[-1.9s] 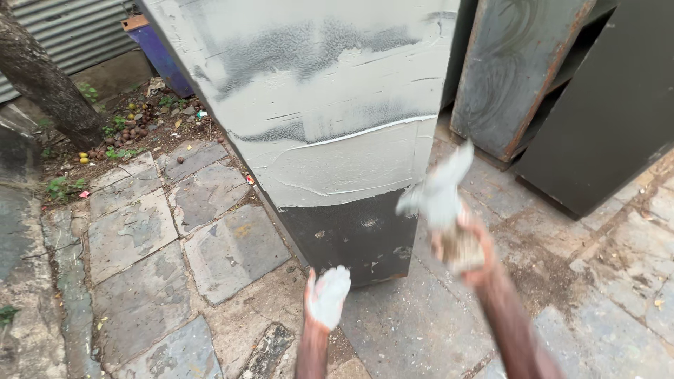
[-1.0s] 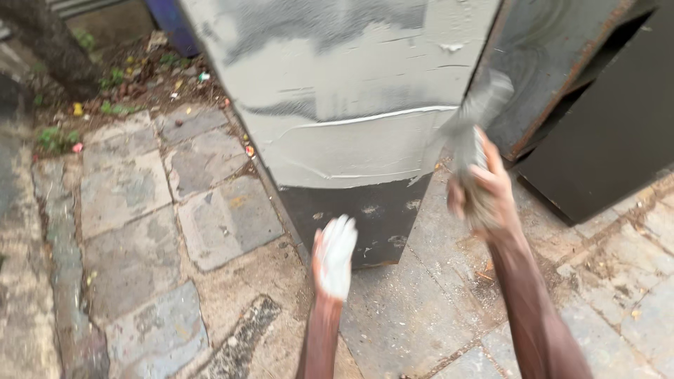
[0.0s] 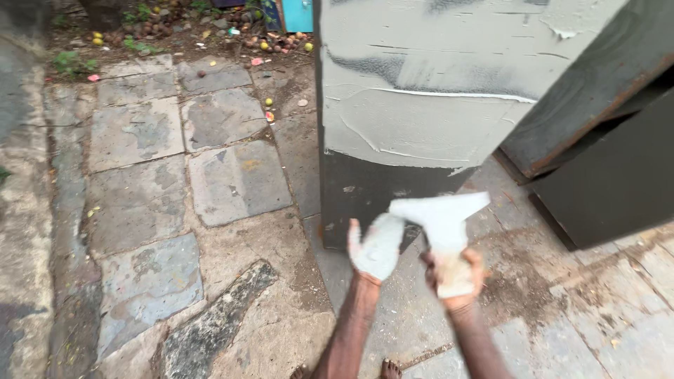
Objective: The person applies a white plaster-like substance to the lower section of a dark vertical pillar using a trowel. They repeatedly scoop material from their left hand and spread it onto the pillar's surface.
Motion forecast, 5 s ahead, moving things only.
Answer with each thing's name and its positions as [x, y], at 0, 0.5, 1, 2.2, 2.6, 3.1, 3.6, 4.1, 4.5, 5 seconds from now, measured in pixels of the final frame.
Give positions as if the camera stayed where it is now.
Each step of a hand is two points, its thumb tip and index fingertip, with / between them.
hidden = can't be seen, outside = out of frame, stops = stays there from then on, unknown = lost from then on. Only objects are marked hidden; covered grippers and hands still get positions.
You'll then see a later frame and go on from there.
wide T-shaped putty scraper: [447, 232] [466, 145] [356, 14] [617, 138] [447, 266] [448, 249] [434, 283] [451, 320] [451, 266] [414, 325]
left hand: [351, 218]/[394, 208] [300, 243]/[334, 228] [278, 300]/[308, 289] [377, 209]/[400, 203] [370, 225]/[405, 216] [375, 203]/[405, 204] [443, 232]/[455, 220] [405, 226]/[452, 246] [357, 229]/[394, 231] [335, 287]/[357, 264]
right hand: [464, 255]/[440, 234] [463, 171]/[471, 129] [390, 43]/[356, 25] [610, 177]/[607, 138] [444, 285]/[441, 250] [455, 264]/[446, 239] [468, 286]/[437, 281] [483, 320]/[484, 360] [461, 306]/[444, 266] [431, 354]/[415, 318]

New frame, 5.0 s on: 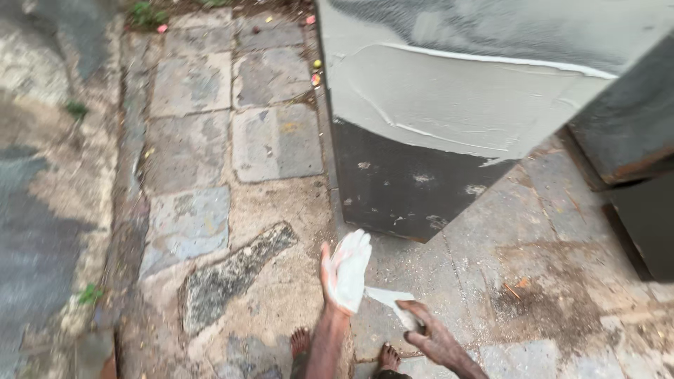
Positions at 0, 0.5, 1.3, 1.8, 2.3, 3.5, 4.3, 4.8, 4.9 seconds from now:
wide T-shaped putty scraper: [398, 305] [411, 293] [352, 85] [354, 85] [478, 95] [349, 258] [413, 248] [342, 36] [339, 31]
left hand: [321, 246]/[353, 233] [331, 222]/[355, 225] [287, 338]/[310, 347] [296, 328]/[317, 337] [323, 304]/[341, 318] [309, 219]/[343, 210] [291, 209]/[323, 200] [279, 273]/[308, 279] [277, 278]/[304, 286]
right hand: [405, 336]/[402, 300] [421, 302]/[407, 295] [379, 100]/[352, 82] [387, 97]/[364, 78] [495, 121]/[469, 96] [358, 295]/[354, 259] [417, 254]/[408, 240] [362, 73]/[339, 45] [359, 67]/[335, 38]

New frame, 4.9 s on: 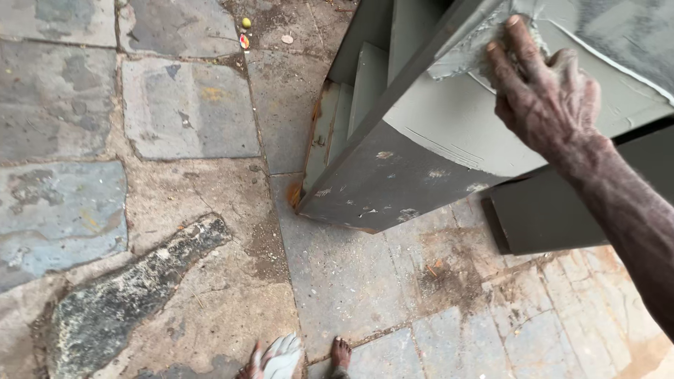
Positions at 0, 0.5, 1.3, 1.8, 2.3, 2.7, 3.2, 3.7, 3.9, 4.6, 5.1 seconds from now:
wide T-shaped putty scraper: [495, 44] [489, 37] [672, 114] [482, 274] [460, 295] [455, 298] [477, 319] [466, 272] [416, 277] [371, 270] [356, 271]
left hand: [270, 315]/[295, 314] [257, 327]/[282, 328] [318, 297]/[340, 294] [457, 229]/[501, 228] [403, 225]/[427, 236] [449, 227]/[426, 245] [469, 204]/[514, 232] [402, 234]/[432, 241] [386, 253]/[406, 256] [329, 244]/[353, 241] [351, 232]/[361, 241]
right hand: [501, 96]/[490, 51] [499, 87]/[485, 44] [650, 170]/[647, 125] [492, 312]/[495, 273] [464, 304]/[450, 281] [478, 306]/[451, 304] [501, 322]/[473, 307] [467, 303]/[468, 266] [421, 312]/[421, 272] [381, 282]/[369, 269] [357, 290]/[360, 270]

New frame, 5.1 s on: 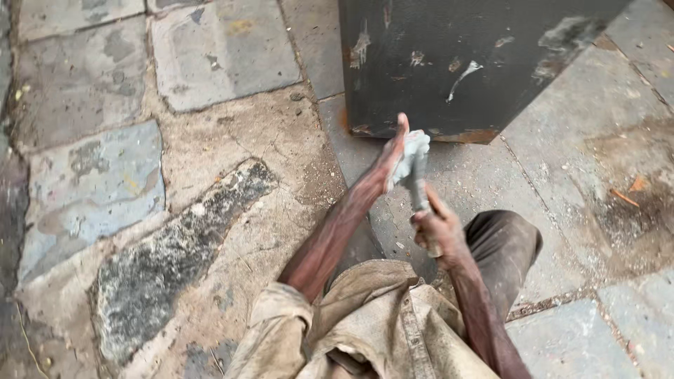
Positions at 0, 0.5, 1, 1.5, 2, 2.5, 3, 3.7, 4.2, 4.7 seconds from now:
wide T-shaped putty scraper: [419, 192] [484, 43] outside outside outside outside [581, 28] [401, 116] outside outside
left hand: [389, 121]/[417, 139] [337, 141]/[350, 151] [350, 159]/[371, 162] [361, 163]/[383, 168] [356, 164]/[377, 168] [351, 162]/[373, 168] [381, 71]/[409, 60] [349, 101]/[382, 98] [342, 138]/[365, 134] [343, 156]/[368, 154]
right hand: [424, 223]/[428, 190] [499, 67]/[492, 35] outside outside outside outside [574, 54]/[567, 24] [460, 88]/[440, 65] outside outside

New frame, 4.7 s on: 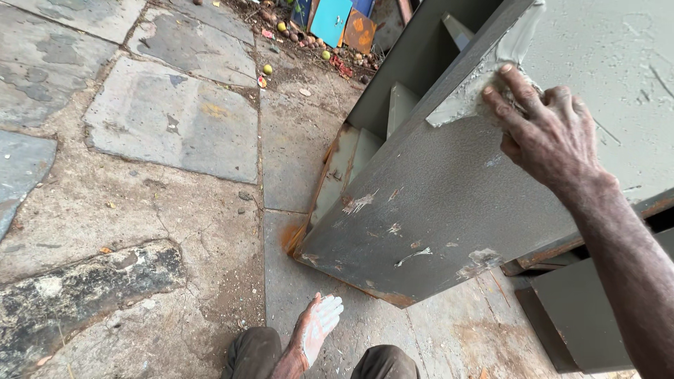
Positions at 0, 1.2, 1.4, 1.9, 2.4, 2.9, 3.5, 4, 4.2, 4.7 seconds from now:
wide T-shaped putty scraper: [497, 82] [596, 223] [560, 252] [607, 190] [513, 143] [391, 268] [423, 281] [645, 120] outside outside
left hand: [314, 296]/[330, 299] [350, 305]/[358, 310] [391, 285]/[396, 289] [328, 278]/[342, 283] [306, 274]/[323, 279] [360, 214]/[404, 224] [347, 227]/[390, 234] [332, 227]/[364, 229] [327, 237]/[352, 240] [318, 252]/[342, 255]
right hand: [510, 138]/[488, 97] [580, 255]/[585, 226] [545, 280]/[567, 249] [594, 194]/[608, 195] [467, 142]/[530, 131] [392, 319]/[395, 267] [438, 313]/[410, 278] [616, 171]/[649, 128] outside outside

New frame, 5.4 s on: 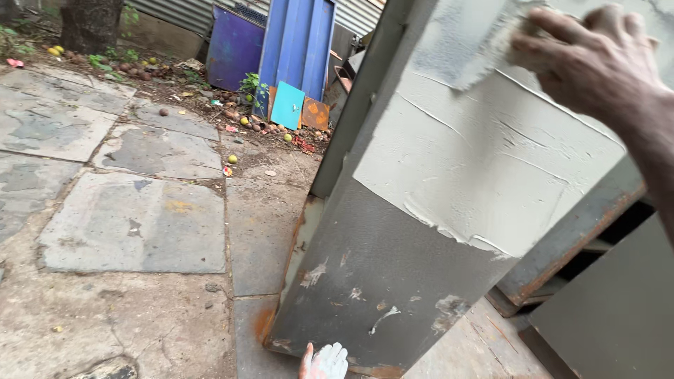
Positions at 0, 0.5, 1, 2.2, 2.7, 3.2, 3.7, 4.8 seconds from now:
wide T-shaped putty scraper: [511, 40] outside [465, 296] outside outside outside outside [394, 194]
left hand: [308, 335]/[335, 335] [361, 321]/[386, 324] [407, 254]/[454, 270] [344, 351]/[391, 341] [366, 364]/[384, 310] [313, 321]/[373, 305] outside outside
right hand: [536, 66]/[516, 48] outside [480, 340]/[479, 301] outside outside outside outside [436, 221]/[413, 198]

